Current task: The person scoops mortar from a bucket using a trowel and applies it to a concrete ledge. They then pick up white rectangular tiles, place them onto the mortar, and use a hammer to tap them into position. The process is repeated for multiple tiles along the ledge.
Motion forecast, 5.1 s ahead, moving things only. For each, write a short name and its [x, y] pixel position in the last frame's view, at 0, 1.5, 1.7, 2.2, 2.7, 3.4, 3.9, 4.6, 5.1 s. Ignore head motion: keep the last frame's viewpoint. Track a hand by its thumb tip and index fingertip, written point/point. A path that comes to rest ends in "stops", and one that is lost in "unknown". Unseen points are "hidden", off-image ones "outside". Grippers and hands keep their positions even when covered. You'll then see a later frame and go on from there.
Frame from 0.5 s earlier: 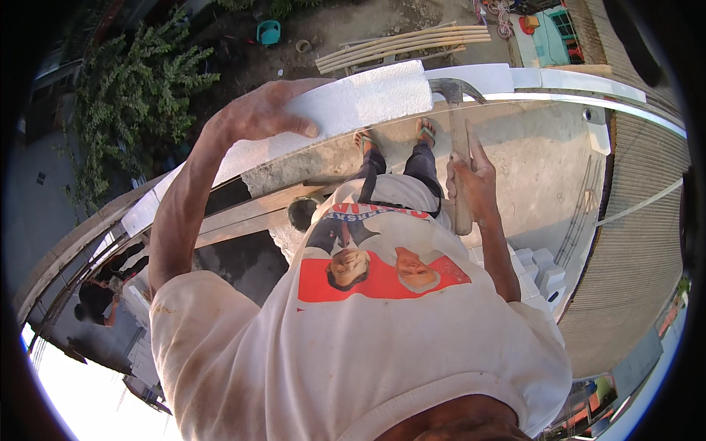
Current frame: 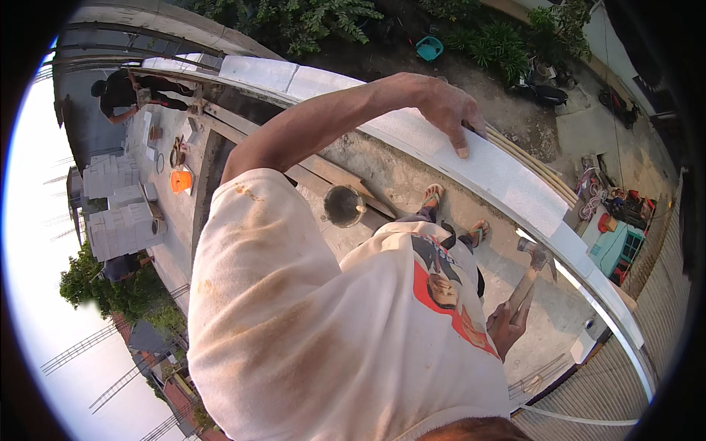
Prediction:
claw hammer with wooden handle: [523, 287] [260, 55] [292, 62] [518, 289] [543, 309] [560, 269] [562, 267] [558, 262] [517, 285]
left hand: [459, 158]/[482, 141] [305, 83]/[317, 70] [305, 83]/[317, 69] [395, 104]/[408, 90] [454, 156]/[470, 139] [451, 156]/[466, 137] [449, 154]/[469, 139] [452, 159]/[464, 138] [413, 114]/[424, 107]
right hand: [507, 303]/[524, 289] [463, 157]/[444, 126] [479, 161]/[453, 121] [510, 286]/[520, 269] [515, 307]/[512, 311] [530, 264]/[530, 258] [530, 263]/[527, 261] [530, 257]/[528, 253] [512, 298]/[525, 270]

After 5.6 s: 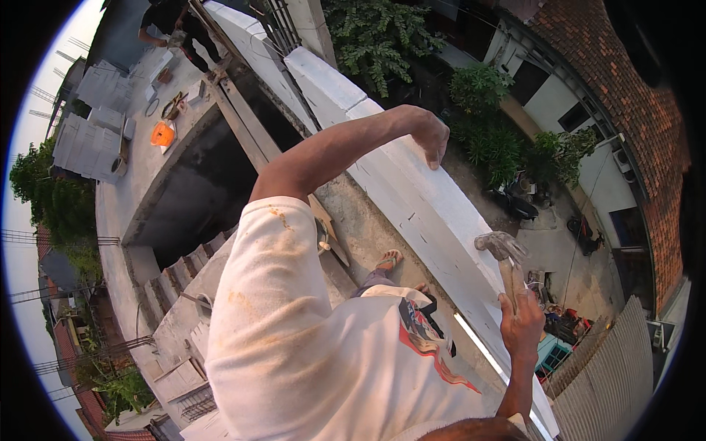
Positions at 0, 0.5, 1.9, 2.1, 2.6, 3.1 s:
claw hammer with wooden handle: [511, 276] [495, 328] [512, 360] [510, 365] [499, 372] hidden
left hand: [431, 170]/[434, 166] [433, 160]/[442, 152] [368, 381]/[359, 371] [366, 394]/[363, 388] [345, 406]/[341, 394] [332, 392]/[332, 385]
right hand: [505, 303]/[520, 275] [456, 341]/[473, 319] [515, 360]/[519, 348] [515, 354]/[523, 341] [397, 367]/[393, 371] [376, 343]/[377, 332]

